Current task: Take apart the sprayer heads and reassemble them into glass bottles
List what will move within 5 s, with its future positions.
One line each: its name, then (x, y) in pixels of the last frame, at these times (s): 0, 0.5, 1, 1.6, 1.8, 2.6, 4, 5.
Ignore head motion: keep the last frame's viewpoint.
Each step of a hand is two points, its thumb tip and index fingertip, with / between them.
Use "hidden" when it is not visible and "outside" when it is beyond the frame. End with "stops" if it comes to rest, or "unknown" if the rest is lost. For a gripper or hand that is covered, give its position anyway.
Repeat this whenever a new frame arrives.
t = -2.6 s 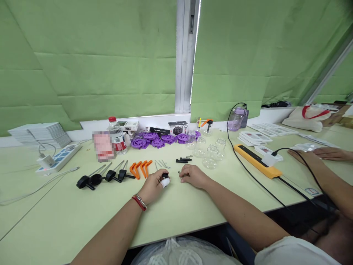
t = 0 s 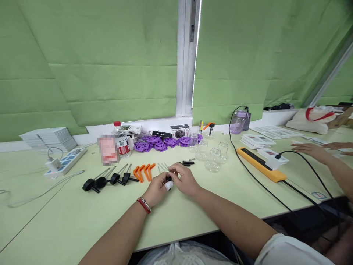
black plastic nozzle tube: (168, 178) (168, 179) (169, 177) (172, 186) (171, 186) (170, 185) hidden hidden
black plastic nozzle tube: (185, 165) (185, 165) (185, 165) (185, 165) (185, 165) (182, 167) (173, 180) (173, 179)
left hand: (172, 183)/(173, 180) (172, 183)/(173, 180) (168, 183)/(168, 173) (168, 197)/(167, 183) (172, 196)/(170, 185) (167, 180)/(165, 173) (175, 185)/(177, 185) (175, 184)/(179, 178)
right hand: (172, 173)/(168, 171) (171, 179)/(168, 179) (171, 179)/(168, 177) (171, 179)/(171, 180) (170, 179)/(170, 181) (184, 169)/(183, 169) (200, 165)/(195, 165) (181, 177)/(180, 172)

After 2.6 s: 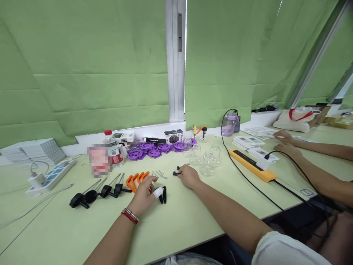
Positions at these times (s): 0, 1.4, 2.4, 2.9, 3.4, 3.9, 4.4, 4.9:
black plastic nozzle tube: (176, 174) (167, 189) stops
small metal spring: hidden hidden (175, 183) (177, 186) (177, 185) (181, 175) (178, 183) (177, 187)
left hand: (162, 189)/(159, 181) (170, 194)/(172, 193) (169, 193)/(174, 186) stops
right hand: (179, 176)/(178, 175) (195, 170)/(190, 170) (176, 185)/(174, 180) (179, 187)/(178, 183) (178, 187)/(178, 182) (182, 182)/(181, 178) (180, 185)/(176, 184) (178, 188)/(176, 189)

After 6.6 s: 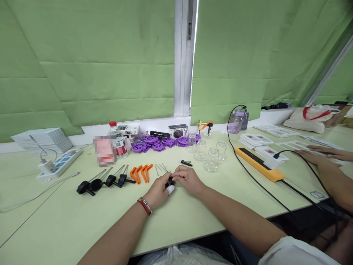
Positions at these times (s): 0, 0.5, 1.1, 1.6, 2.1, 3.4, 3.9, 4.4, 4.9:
black plastic nozzle tube: (186, 163) (186, 163) (186, 163) (186, 163) (186, 163) (186, 163) (179, 169) (175, 182) (177, 190)
bunch of black nozzle tubes: hidden hidden hidden hidden hidden hidden hidden (159, 197) (152, 187)
left hand: (172, 187)/(175, 183) (173, 187)/(175, 182) (172, 187)/(176, 182) (172, 187)/(176, 182) (168, 202)/(167, 178) (181, 207)/(185, 187) (168, 212)/(171, 187) (167, 211)/(170, 183) (176, 193)/(180, 185)
right hand: (172, 177)/(170, 178) (183, 176)/(183, 172) (176, 172)/(173, 167) (173, 183)/(173, 182) (173, 181)/(174, 179) (190, 164)/(185, 162) (185, 173)/(181, 171) (180, 189)/(176, 183) (189, 164)/(185, 163)

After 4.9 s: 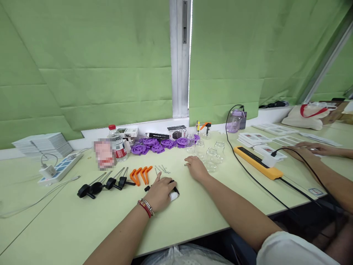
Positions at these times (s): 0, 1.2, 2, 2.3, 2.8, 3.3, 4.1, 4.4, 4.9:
black plastic nozzle tube: (176, 191) (179, 192) (178, 192) (178, 191) (172, 186) (169, 182) stops
small metal spring: (186, 164) (177, 176) (180, 180) (180, 179) (180, 178) (182, 180) (178, 184) stops
left hand: (175, 194)/(179, 186) (171, 193)/(177, 194) (169, 196)/(176, 195) (170, 194)/(176, 193) (172, 188)/(176, 187) (168, 185)/(172, 183) (172, 186)/(175, 182) stops
right hand: (188, 164)/(184, 164) (180, 177)/(175, 175) (181, 180)/(180, 178) (181, 179)/(179, 178) (180, 177)/(180, 174) (184, 180)/(183, 179) (179, 186)/(176, 186) stops

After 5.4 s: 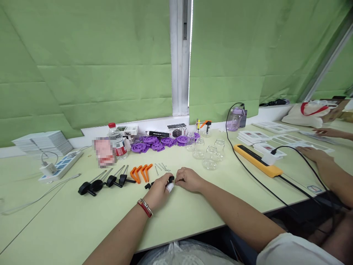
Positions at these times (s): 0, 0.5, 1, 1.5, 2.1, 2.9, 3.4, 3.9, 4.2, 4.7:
black plastic nozzle tube: (171, 179) (170, 179) (171, 178) (171, 178) (171, 179) (173, 182) (174, 185) (172, 186) (174, 184) (165, 195)
bunch of black nozzle tubes: (148, 185) (148, 185) (148, 185) (148, 185) (148, 185) (148, 185) (157, 189) (165, 187) (170, 185) (161, 186)
small metal spring: (176, 181) (171, 175) (175, 172) (179, 168) hidden hidden hidden hidden hidden hidden
left hand: (172, 184)/(175, 181) (172, 184)/(173, 174) (171, 184)/(173, 175) (172, 183)/(173, 174) (172, 184)/(174, 175) (161, 180)/(159, 169) (166, 199)/(162, 182) (173, 195)/(170, 183) (178, 191)/(174, 180) (152, 170)/(154, 164)
right hand: (177, 182)/(174, 185) (173, 176)/(169, 177) (178, 172)/(177, 171) (180, 167)/(176, 165) (173, 174)/(170, 174) (173, 178)/(172, 177) (173, 179)/(173, 179) (173, 181)/(173, 180) (174, 179)/(173, 177) (161, 198)/(155, 185)

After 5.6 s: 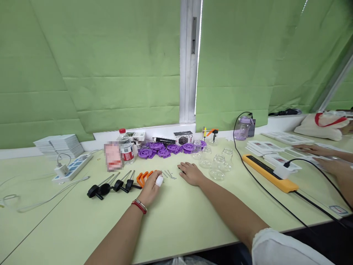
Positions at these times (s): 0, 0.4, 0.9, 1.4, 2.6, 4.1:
black plastic nozzle tube: (180, 178) (182, 170) (183, 170) (183, 170) (191, 169) (191, 169)
black sprayer head with tube: (130, 184) (130, 184) (130, 184) (132, 181) (136, 172) (157, 177)
orange sprayer lever: (154, 176) (154, 176) (154, 176) (154, 176) (155, 176) (173, 173)
left hand: (162, 178)/(164, 175) (134, 173)/(130, 171) (124, 177)/(121, 175) (138, 181)/(132, 180) (145, 170)/(140, 168) (162, 182)/(161, 172)
right hand: (181, 173)/(178, 166) (180, 173)/(178, 163) (181, 173)/(180, 163) (182, 172)/(181, 164) (159, 180)/(160, 182) (180, 177)/(181, 182)

